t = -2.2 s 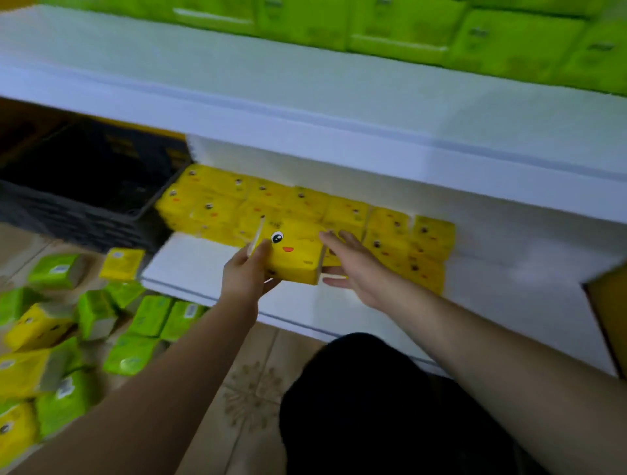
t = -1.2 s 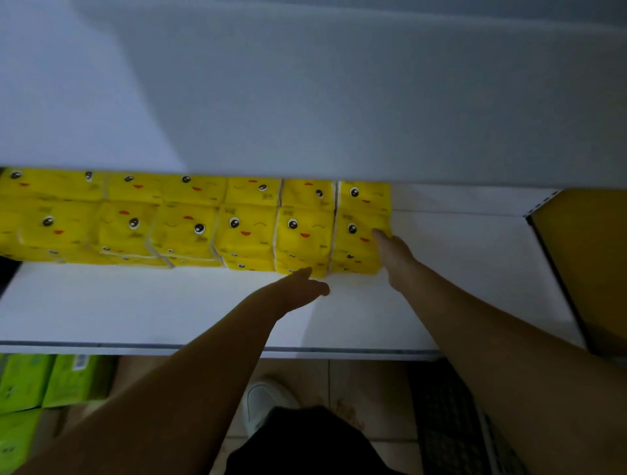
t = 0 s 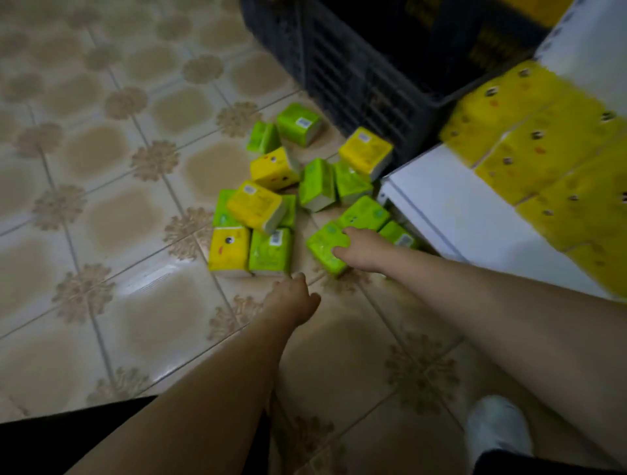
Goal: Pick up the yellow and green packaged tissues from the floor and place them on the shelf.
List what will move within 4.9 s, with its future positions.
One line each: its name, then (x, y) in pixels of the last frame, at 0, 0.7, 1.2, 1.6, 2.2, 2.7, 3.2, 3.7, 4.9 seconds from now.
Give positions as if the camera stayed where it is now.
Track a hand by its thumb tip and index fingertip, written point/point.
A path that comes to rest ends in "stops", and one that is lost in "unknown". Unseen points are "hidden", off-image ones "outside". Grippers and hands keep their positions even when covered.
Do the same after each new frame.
green tissue pack: (270, 251) (273, 260) (321, 218) hidden hidden hidden hidden hidden hidden
left hand: (317, 291)/(299, 279) (270, 267)/(259, 270) (287, 216)/(275, 213) unknown
right hand: (331, 245)/(347, 227) (283, 255)/(292, 244) (355, 196)/(359, 195) unknown

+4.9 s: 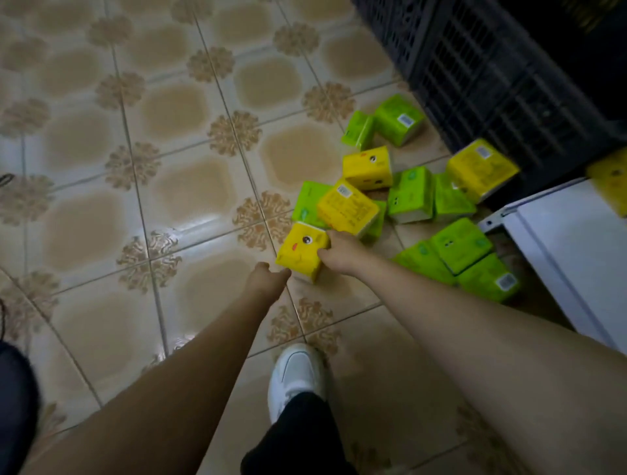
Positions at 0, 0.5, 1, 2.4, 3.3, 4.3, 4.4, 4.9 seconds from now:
yellow tissue pack: (303, 250) (310, 268) (502, 244) outside outside hidden hidden hidden
left hand: (290, 268)/(266, 263) (299, 272)/(290, 271) (506, 233)/(494, 235) outside outside (446, 297)/(421, 268) (397, 262)/(373, 245) (345, 206)/(323, 205)
right hand: (318, 249)/(329, 236) (315, 257)/(330, 246) (570, 224)/(550, 221) outside outside (474, 222)/(484, 214) (425, 217)/(439, 211) (364, 212)/(370, 209)

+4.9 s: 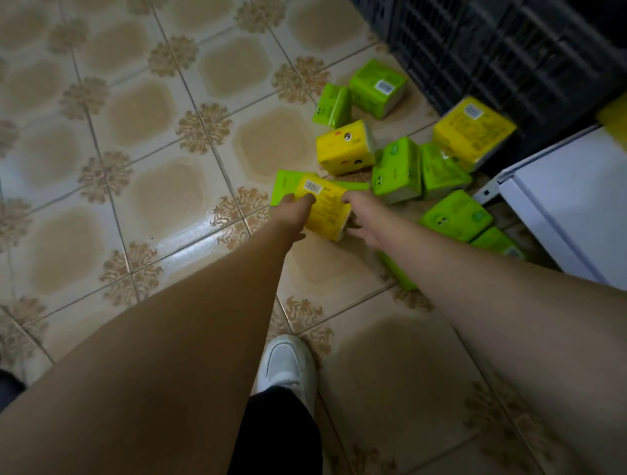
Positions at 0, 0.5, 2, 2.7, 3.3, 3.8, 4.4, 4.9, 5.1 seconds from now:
yellow tissue pack: (323, 206) outside outside outside stops
green tissue pack: (400, 272) (400, 272) (400, 272) (400, 272) (400, 272) (419, 256) (415, 304) hidden hidden
left hand: (317, 195)/(296, 196) outside/(506, 160) outside unknown
right hand: (339, 199)/(348, 193) outside outside unknown

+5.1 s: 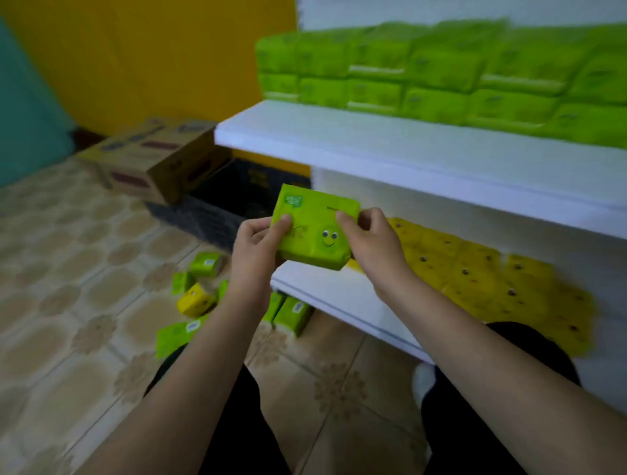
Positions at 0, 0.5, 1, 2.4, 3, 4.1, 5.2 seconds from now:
green tissue pack: (313, 226) outside outside hidden hidden hidden outside
green tissue pack: (170, 341) (170, 341) (170, 341) (170, 341) (173, 334) (192, 292) outside
left hand: (296, 215)/(287, 224) outside outside (204, 317)/(200, 308) (190, 341)/(161, 339) (192, 311)/(177, 290) outside
right hand: (347, 210)/(357, 219) outside outside (206, 267)/(212, 254) (206, 334)/(213, 317) (195, 272)/(200, 275) outside

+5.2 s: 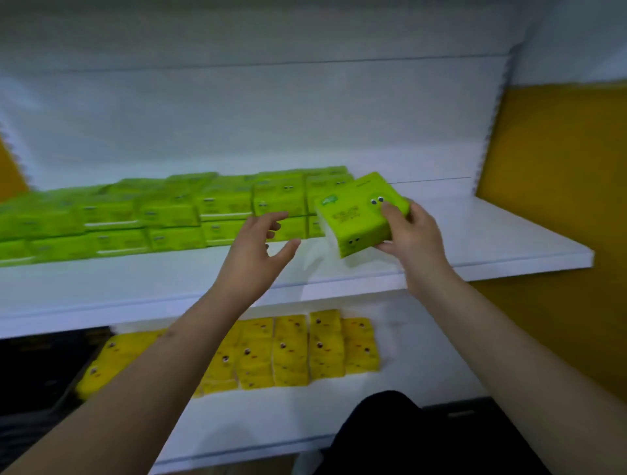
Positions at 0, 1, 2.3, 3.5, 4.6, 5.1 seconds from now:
green tissue pack: (361, 213) (372, 196) hidden hidden (375, 194) (375, 194)
green tissue pack: hidden hidden hidden outside (207, 261) (398, 215)
left hand: (301, 239)/(294, 213) (337, 222)/(336, 192) outside outside (180, 253)/(174, 245) (349, 211)/(354, 204)
right hand: (395, 198)/(393, 196) (373, 200)/(398, 197) outside outside (238, 277)/(261, 228) (402, 224)/(409, 208)

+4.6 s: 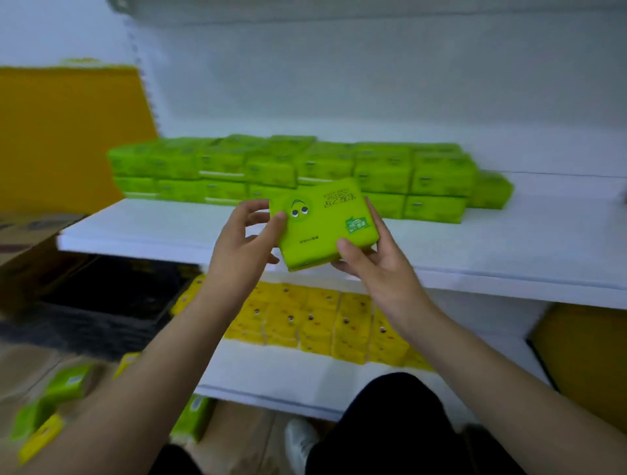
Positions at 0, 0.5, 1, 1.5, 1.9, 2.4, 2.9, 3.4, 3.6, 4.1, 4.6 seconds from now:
green tissue pack: (323, 223) (529, 215) (500, 208) stops
green tissue pack: (83, 412) (83, 412) (83, 412) (83, 412) (83, 412) (83, 412) (83, 412) (100, 415) (101, 419) (52, 400) (124, 218)
left hand: (291, 210)/(284, 201) (470, 196)/(475, 188) (470, 238)/(456, 202) (474, 237)/(460, 212) (391, 253)/(382, 227) (140, 352)/(150, 317) (74, 452)/(71, 436) (106, 436)/(105, 435) (100, 442)/(99, 439) (37, 421)/(31, 414) (93, 227)/(103, 206)
right hand: (346, 245)/(371, 199) (541, 221)/(550, 204) (506, 211)/(528, 209) (506, 203)/(549, 195) (390, 166)/(408, 153) (63, 264)/(84, 237) (91, 388)/(101, 370) (99, 412)/(109, 385) (99, 423)/(109, 394) (70, 379)/(88, 367) (163, 208)/(171, 195)

